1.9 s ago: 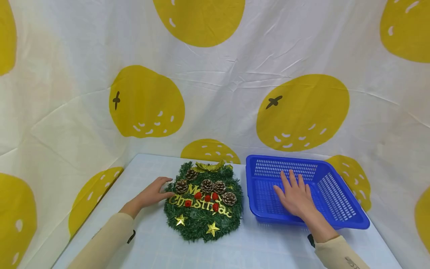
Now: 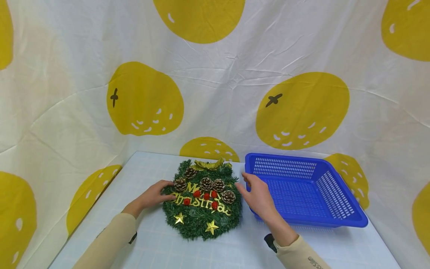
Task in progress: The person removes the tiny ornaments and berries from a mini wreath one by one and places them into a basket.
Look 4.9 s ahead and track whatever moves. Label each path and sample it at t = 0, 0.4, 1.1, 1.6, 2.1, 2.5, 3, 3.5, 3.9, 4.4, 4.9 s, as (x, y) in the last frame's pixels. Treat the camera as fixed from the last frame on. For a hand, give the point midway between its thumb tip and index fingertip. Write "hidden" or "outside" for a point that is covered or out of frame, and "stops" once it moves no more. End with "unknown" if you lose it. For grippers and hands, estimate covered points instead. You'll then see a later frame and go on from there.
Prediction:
white-tipped brown pine cone: (228, 197) (228, 197) (228, 197) (227, 196) (226, 195) (224, 194) (226, 182) (240, 170) (253, 163) (260, 159) (258, 160)
right hand: (238, 180) (229, 182) (225, 190) (226, 195) (225, 195) (221, 195) (222, 183) (236, 169) (250, 163) (257, 159) (255, 161)

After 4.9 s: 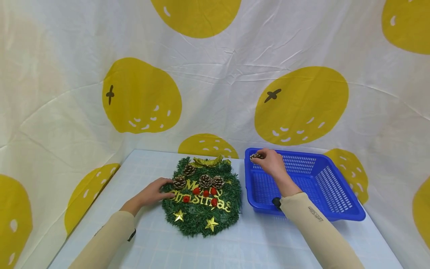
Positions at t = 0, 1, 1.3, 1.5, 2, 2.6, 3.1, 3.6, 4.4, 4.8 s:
white-tipped brown pine cone: (257, 157) (255, 168) (259, 178) stops
right hand: (254, 158) (254, 170) (254, 168) (254, 165) (245, 163) (226, 184) (217, 196) (214, 200) (212, 203) (211, 203)

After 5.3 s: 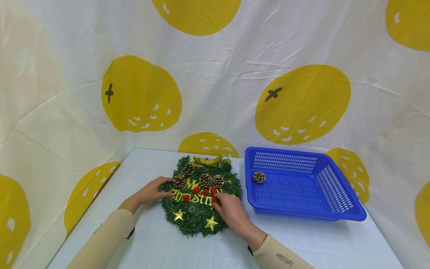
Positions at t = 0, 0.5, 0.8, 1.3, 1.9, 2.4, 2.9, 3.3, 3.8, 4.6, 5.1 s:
small red berry ornament: (214, 200) (213, 191) (216, 182) (231, 161) (262, 147) (268, 155) (267, 156) (267, 158) (268, 159) (267, 172) (267, 172)
right hand: (211, 202) (211, 194) (213, 184) (228, 163) (259, 149) (269, 157) (268, 159) (267, 161) (268, 162) (265, 167) (258, 155)

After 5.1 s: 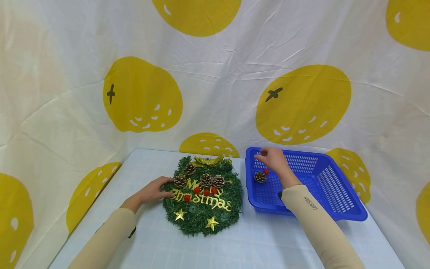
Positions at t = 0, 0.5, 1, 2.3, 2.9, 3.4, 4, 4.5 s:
white-tipped brown pine cone: (206, 180) (206, 180) (206, 180) (206, 180) (206, 179) (206, 178) (212, 172) (220, 171)
right hand: (258, 155) (241, 147) (222, 154) (207, 178) (204, 180) (202, 179) (208, 171) (218, 170)

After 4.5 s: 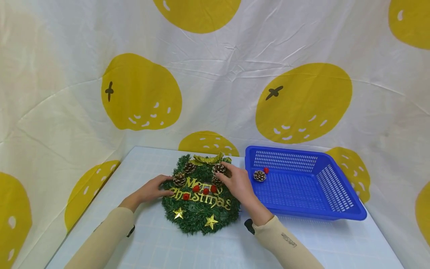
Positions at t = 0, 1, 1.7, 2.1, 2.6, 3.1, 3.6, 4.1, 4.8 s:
white-tipped brown pine cone: (219, 170) (249, 174) (257, 176) (259, 177) (261, 181) (260, 183) (259, 192) stops
right hand: (217, 169) (246, 173) (257, 175) (261, 176) (261, 181) (259, 182) (257, 182) (243, 177) (222, 174)

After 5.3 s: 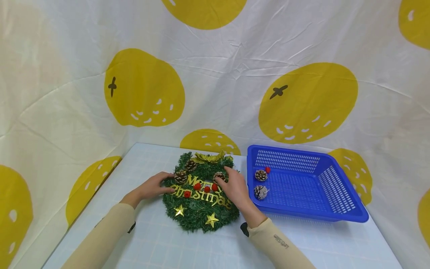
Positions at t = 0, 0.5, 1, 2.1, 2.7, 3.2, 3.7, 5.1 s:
white-tipped brown pine cone: (219, 178) (220, 178) (219, 177) (218, 166) (242, 148) (264, 150) (270, 153) (264, 168)
right hand: (219, 174) (218, 175) (217, 175) (213, 164) (236, 146) (260, 148) (267, 154) (261, 157)

